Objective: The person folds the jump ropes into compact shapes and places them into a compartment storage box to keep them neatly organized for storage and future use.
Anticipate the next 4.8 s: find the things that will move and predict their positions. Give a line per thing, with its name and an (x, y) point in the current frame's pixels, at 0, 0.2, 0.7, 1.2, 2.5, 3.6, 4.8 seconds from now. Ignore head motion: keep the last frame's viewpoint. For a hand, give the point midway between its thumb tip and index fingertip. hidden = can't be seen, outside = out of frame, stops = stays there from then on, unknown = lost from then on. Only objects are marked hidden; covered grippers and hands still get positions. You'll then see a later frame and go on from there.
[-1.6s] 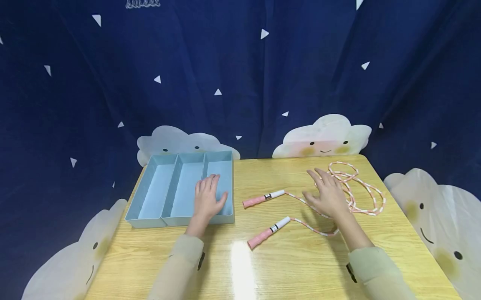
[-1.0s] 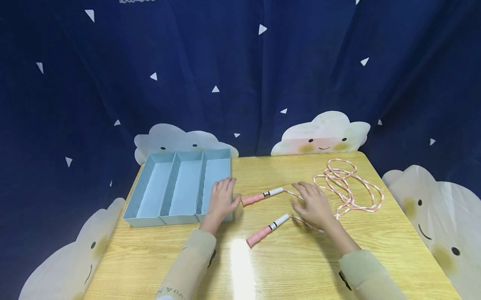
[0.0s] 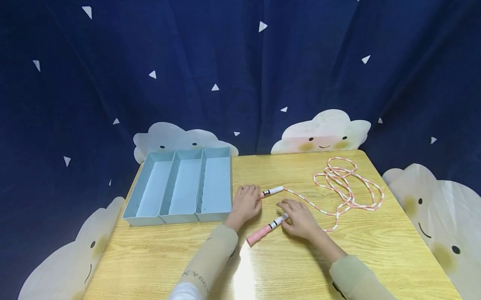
pink and white jump rope: (271, 226) (272, 226) (271, 225) (271, 225) (271, 224) (274, 219) (275, 212)
left hand: (262, 194) (263, 195) (260, 197) (259, 198) (261, 202) (264, 204) (265, 212)

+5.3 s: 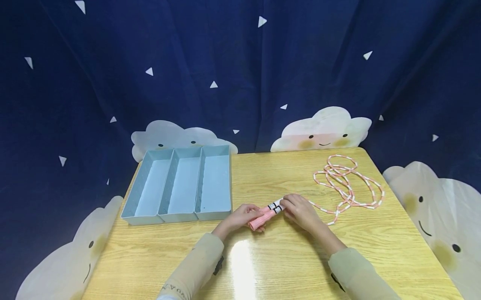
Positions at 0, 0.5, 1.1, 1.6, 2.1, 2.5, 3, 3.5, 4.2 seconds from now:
left hand: (266, 214) (266, 217) (269, 218) (270, 218) (272, 216) (273, 215) (274, 219) (273, 222) (270, 220)
right hand: (284, 207) (283, 206) (281, 203) (281, 204) (281, 203) (281, 202) (280, 200) (280, 200) (290, 191)

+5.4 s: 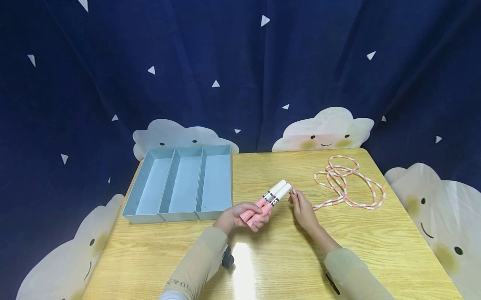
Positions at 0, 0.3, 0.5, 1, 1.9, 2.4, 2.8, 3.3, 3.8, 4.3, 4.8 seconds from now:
pink and white jump rope: (271, 199) (271, 199) (269, 197) (267, 193) (263, 189) (259, 185) stops
left hand: (267, 214) (267, 214) (266, 212) (265, 208) (261, 203) stops
right hand: (293, 195) (292, 197) (290, 198) (290, 199) (292, 200) (293, 202) (291, 206) (286, 208) (284, 210) (282, 211) (279, 211)

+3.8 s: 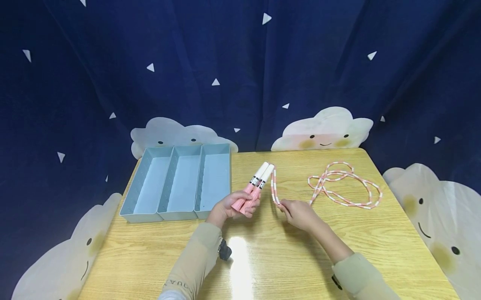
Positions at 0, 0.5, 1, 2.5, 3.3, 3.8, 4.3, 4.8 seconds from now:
pink and white jump rope: (257, 183) (257, 185) (259, 187) (264, 204) (263, 214) (265, 214) (266, 215) (268, 217)
left hand: (257, 199) (258, 200) (258, 202) (264, 218) (266, 224) stops
right hand: (283, 210) (281, 210) (279, 211) (270, 213) (268, 213) (266, 211) (263, 207) (262, 208)

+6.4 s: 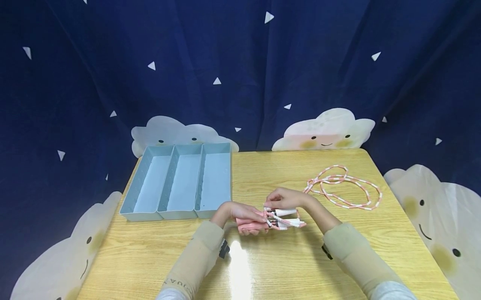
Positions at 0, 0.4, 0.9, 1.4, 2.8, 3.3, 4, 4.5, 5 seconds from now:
pink and white jump rope: (271, 219) (271, 219) (271, 218) (272, 217) (271, 214) (270, 209) (268, 201) (266, 198) (263, 193)
left hand: (268, 227) (268, 226) (269, 224) (270, 224) (268, 222) (268, 217) (265, 209) (265, 206) (264, 202)
right hand: (270, 208) (274, 206) (271, 207) (271, 206) (276, 205) (285, 204) (276, 209) stops

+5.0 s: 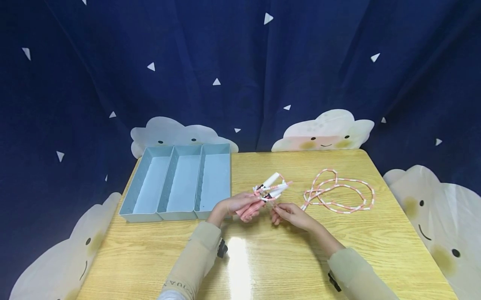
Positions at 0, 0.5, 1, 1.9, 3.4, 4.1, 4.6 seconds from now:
pink and white jump rope: (263, 193) (260, 189) (257, 187) (256, 186) (264, 204) (264, 209) (265, 214)
left hand: (263, 203) (260, 199) (259, 196) (257, 195) (261, 212) (262, 216) (262, 221)
right hand: (275, 212) (280, 214) (282, 214) (281, 211) (275, 202) (272, 200) (269, 202)

